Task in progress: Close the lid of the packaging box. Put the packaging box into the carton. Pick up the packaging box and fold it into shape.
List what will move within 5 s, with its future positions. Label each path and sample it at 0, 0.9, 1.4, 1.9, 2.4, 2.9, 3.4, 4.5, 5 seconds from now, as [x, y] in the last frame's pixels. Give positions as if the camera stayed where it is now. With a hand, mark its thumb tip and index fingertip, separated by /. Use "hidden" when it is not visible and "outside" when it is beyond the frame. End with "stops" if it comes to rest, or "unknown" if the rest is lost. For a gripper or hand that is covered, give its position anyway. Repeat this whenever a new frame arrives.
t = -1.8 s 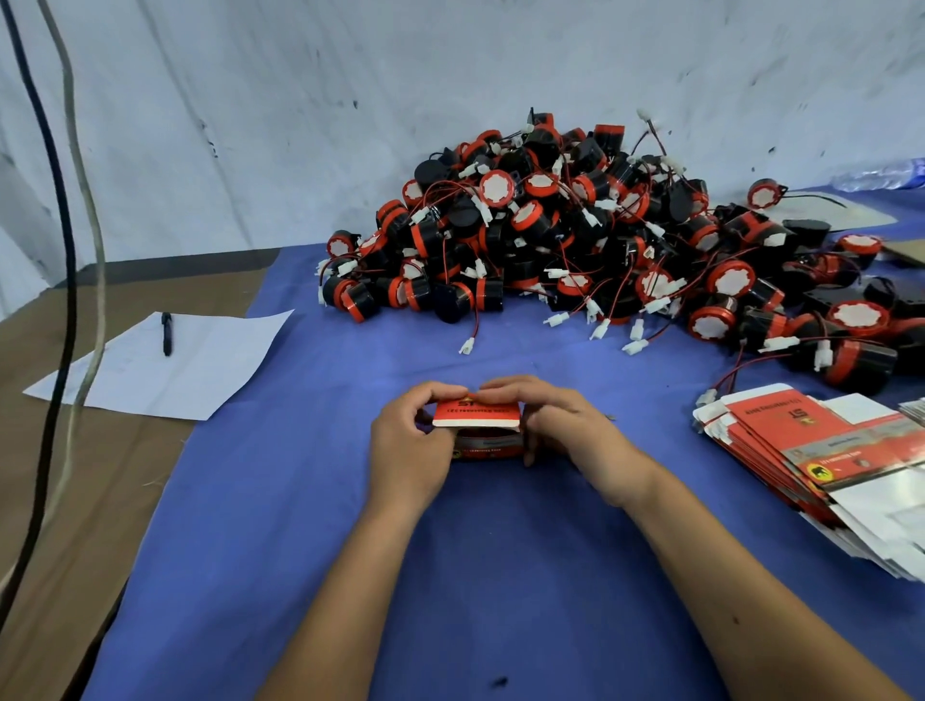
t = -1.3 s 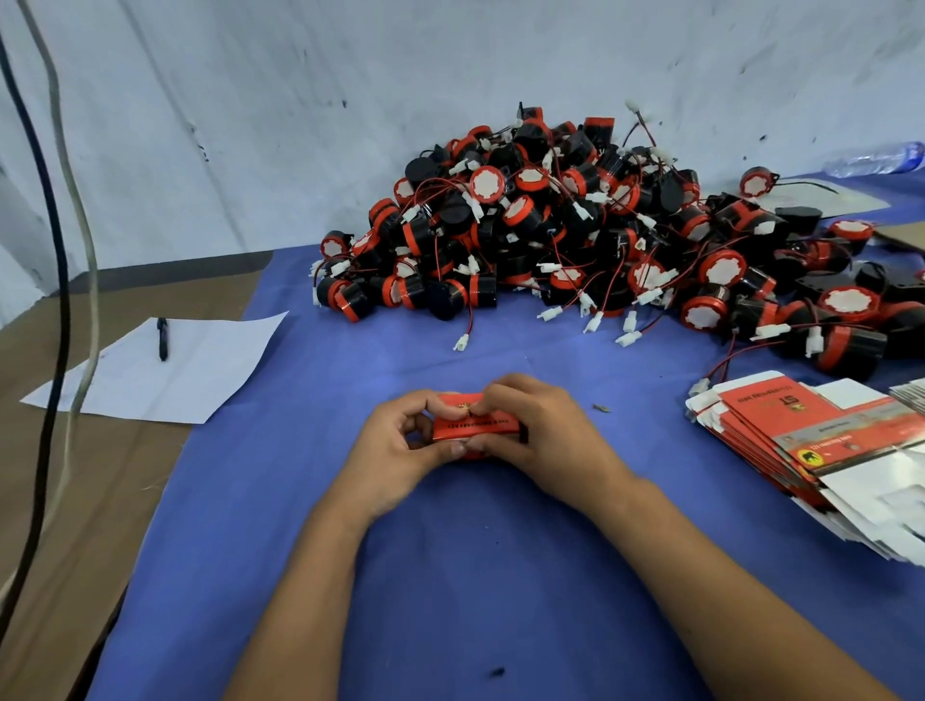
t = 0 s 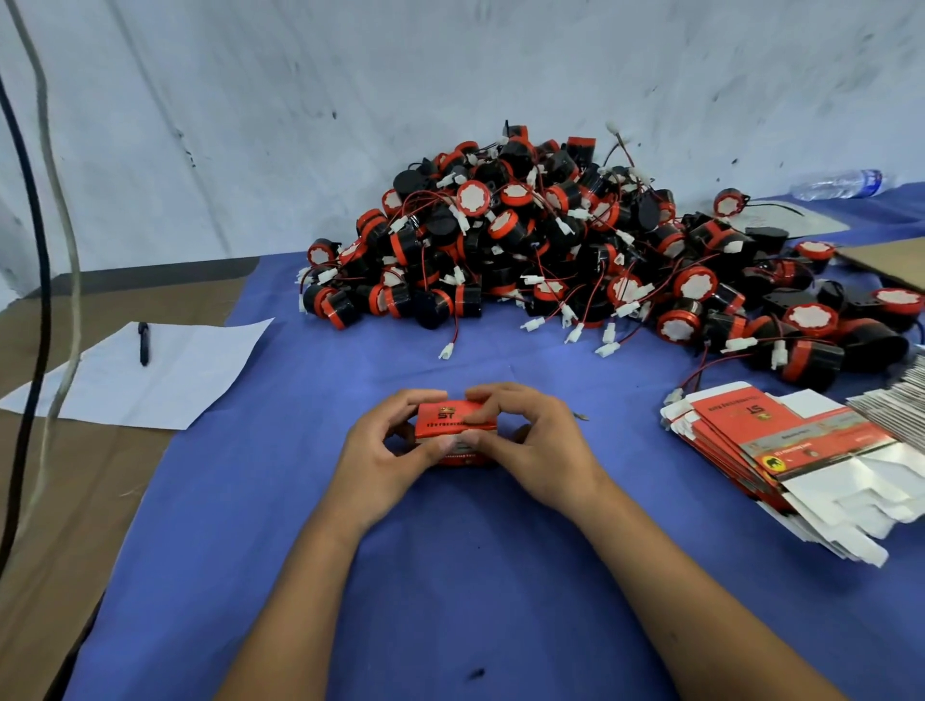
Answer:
red and white packaging box: [454, 431] [509, 409] hidden hidden hidden hidden hidden hidden hidden
red and white packaging box: [805, 441] [805, 441] [805, 441] [805, 441] [741, 426] [569, 368] [463, 397] [467, 438] [495, 413]
left hand: [454, 439]/[448, 399] [504, 406]/[497, 389] unknown
right hand: [466, 431]/[474, 424] [524, 422]/[518, 383] unknown

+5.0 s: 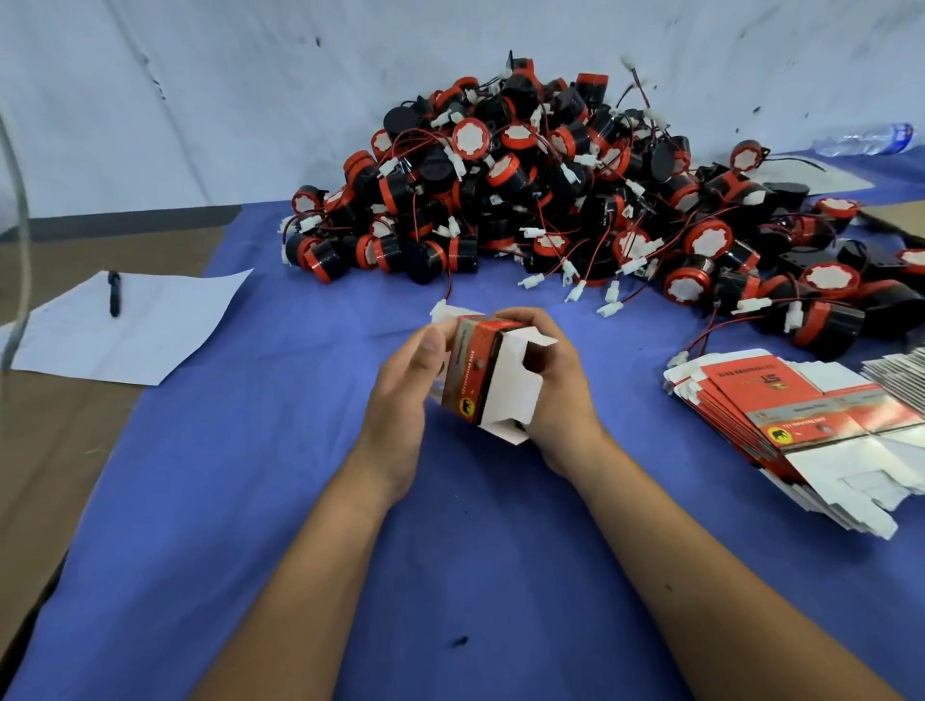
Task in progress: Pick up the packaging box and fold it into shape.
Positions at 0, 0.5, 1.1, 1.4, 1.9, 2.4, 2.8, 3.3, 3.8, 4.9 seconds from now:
red and white packaging box: [487, 371] [499, 344] [457, 389] [448, 359] [434, 348] [416, 362] [445, 367] [433, 367] [453, 354] [399, 362]
left hand: [441, 325]/[480, 327] [520, 401]/[475, 320] [462, 382]/[449, 384] [445, 343]/[427, 305] [407, 330]/[446, 319] [433, 330]/[414, 308] [408, 321]/[450, 307] [385, 318]/[433, 312] [436, 347]/[426, 350] [354, 368]/[363, 362]
right hand: [484, 357]/[491, 331] [491, 345]/[481, 364] [462, 360]/[450, 327] [465, 343]/[477, 341] [447, 345]/[480, 381] [451, 345]/[446, 322] [447, 366]/[454, 346] [444, 383]/[445, 355] [532, 291]/[510, 301] [433, 371]/[486, 340]

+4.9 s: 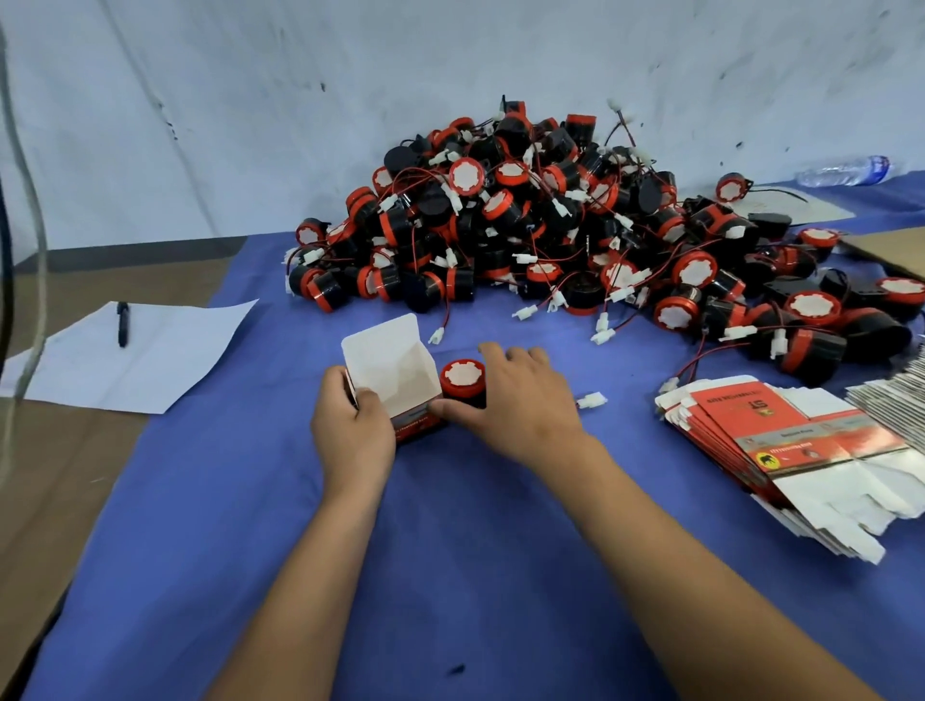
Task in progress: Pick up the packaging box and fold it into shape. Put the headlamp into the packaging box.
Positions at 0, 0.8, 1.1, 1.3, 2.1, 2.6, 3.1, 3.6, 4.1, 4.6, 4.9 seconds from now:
red and white packaging box: [399, 390] [422, 410] [425, 398] [431, 401] [438, 402] [437, 400] [436, 393] [433, 397] [447, 395] [454, 398] [455, 399]
red and black headlamp: [464, 384] [427, 383] [432, 410] [431, 404] [443, 407] [438, 404] [440, 402] [442, 401] [445, 399] [449, 401] hidden
left hand: [355, 396]/[364, 391] [400, 397]/[419, 382] [415, 400]/[420, 382] [415, 394]/[407, 386] [418, 397]/[414, 414] [397, 369]/[417, 398] [411, 384]/[426, 406] [426, 391]/[434, 400] [439, 378]/[420, 382] [448, 395]/[455, 392] [464, 393]/[457, 386]
right hand: [432, 399]/[483, 368] [441, 403]/[409, 340] [446, 408]/[411, 405] [478, 347]/[505, 335] [440, 368]/[446, 367] [480, 372]/[469, 368] [449, 388]/[442, 388] [447, 384]/[429, 388] [492, 360]/[477, 362] [481, 366]/[479, 361] [472, 367]/[456, 371]

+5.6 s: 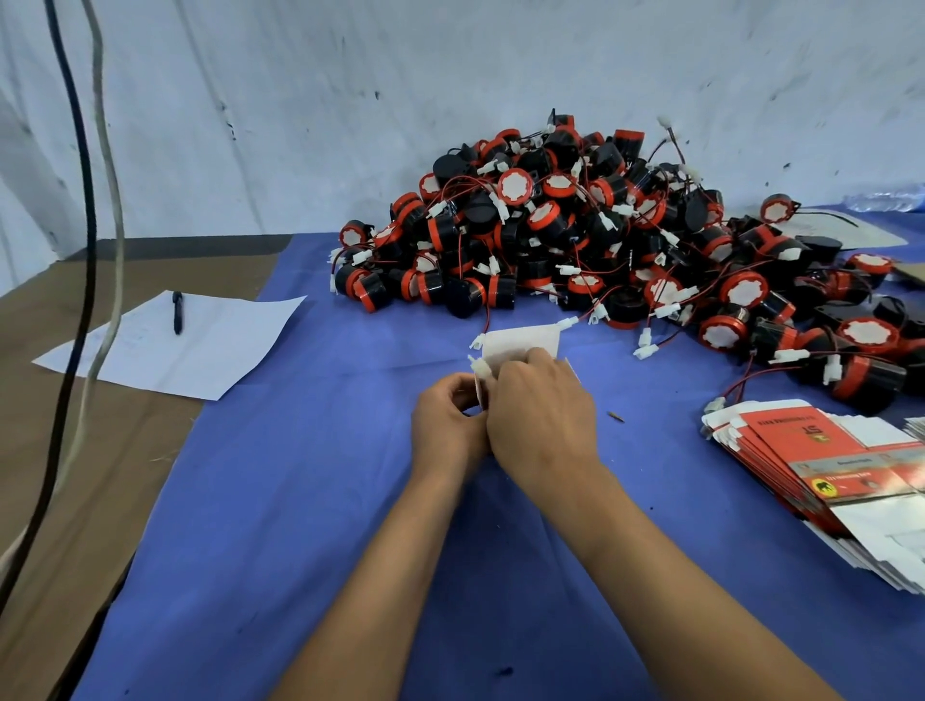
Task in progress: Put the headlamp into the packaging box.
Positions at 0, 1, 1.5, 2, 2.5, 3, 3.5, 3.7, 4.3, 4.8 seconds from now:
red and white packaging box: [509, 390] [515, 395] [533, 412] [528, 408] [530, 403] [534, 393] [532, 396] [536, 396] [524, 423] [525, 428]
left hand: [498, 397]/[498, 393] [493, 407]/[506, 401] [508, 404]/[515, 419] [512, 408]/[536, 408] [515, 396]/[538, 404] [525, 434]/[536, 385] [530, 432]/[536, 380] [521, 435]/[530, 383] [505, 412]/[508, 395] [503, 437]/[509, 412]
right hand: [507, 382]/[502, 387] [492, 410]/[488, 395] [476, 346]/[509, 385] [516, 375]/[526, 381] [517, 391]/[530, 403] [520, 409]/[519, 429] [524, 411]/[513, 423] [532, 395]/[517, 406] [548, 402]/[529, 379] [519, 432]/[524, 405]

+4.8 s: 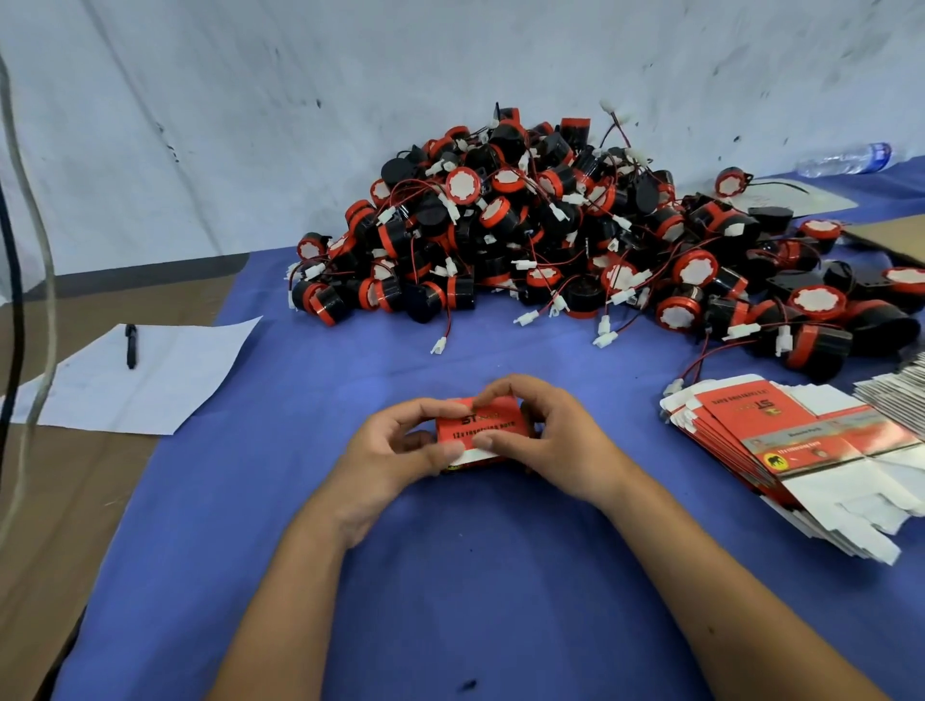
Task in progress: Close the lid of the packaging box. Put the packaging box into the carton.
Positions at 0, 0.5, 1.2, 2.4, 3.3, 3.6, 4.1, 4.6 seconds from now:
red and white packaging box: [481, 432] [477, 433] [473, 435] [475, 424] [718, 324] hidden hidden hidden
red and white packaging box: [811, 444] [811, 444] [811, 444] [811, 444] [811, 444] [811, 444] [811, 444] [766, 424]
left hand: [458, 444]/[465, 416] [461, 450]/[466, 412] [464, 463]/[456, 392] [448, 429]/[453, 422] [701, 313]/[697, 293] unknown
right hand: [475, 437]/[479, 409] [460, 447]/[468, 405] [475, 412]/[469, 393] [500, 418]/[494, 412] [708, 358]/[746, 300] unknown

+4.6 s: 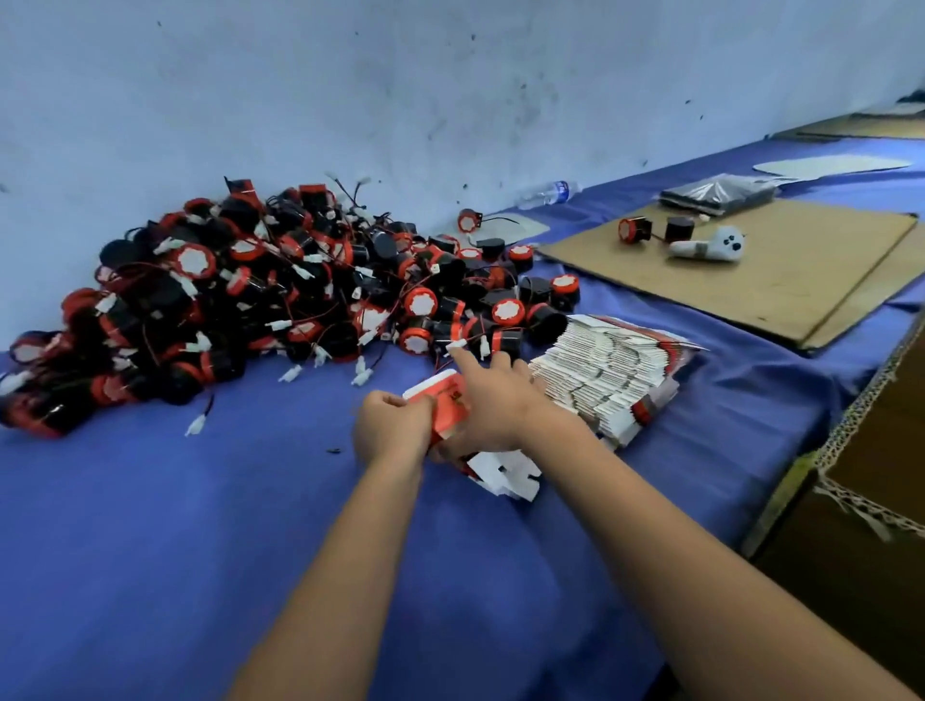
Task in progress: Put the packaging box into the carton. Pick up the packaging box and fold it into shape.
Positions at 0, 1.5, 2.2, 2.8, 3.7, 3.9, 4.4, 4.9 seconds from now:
red and white packaging box: [462, 419] [139, 509] [245, 428] [171, 481] [105, 483] [108, 494] [183, 495] [162, 466]
left hand: [426, 402]/[412, 411] [66, 467]/[159, 464] [163, 469]/[187, 435] [149, 477]/[183, 470] [130, 473]/[143, 465] [124, 477]/[98, 447] [122, 480]/[144, 424] [75, 479]/[132, 458]
right hand: [428, 463]/[456, 357] [157, 557]/[196, 419] [240, 426]/[247, 392] [204, 419]/[196, 406] [134, 516]/[69, 468] [109, 509]/[118, 458] [185, 503]/[196, 450] [174, 513]/[135, 446]

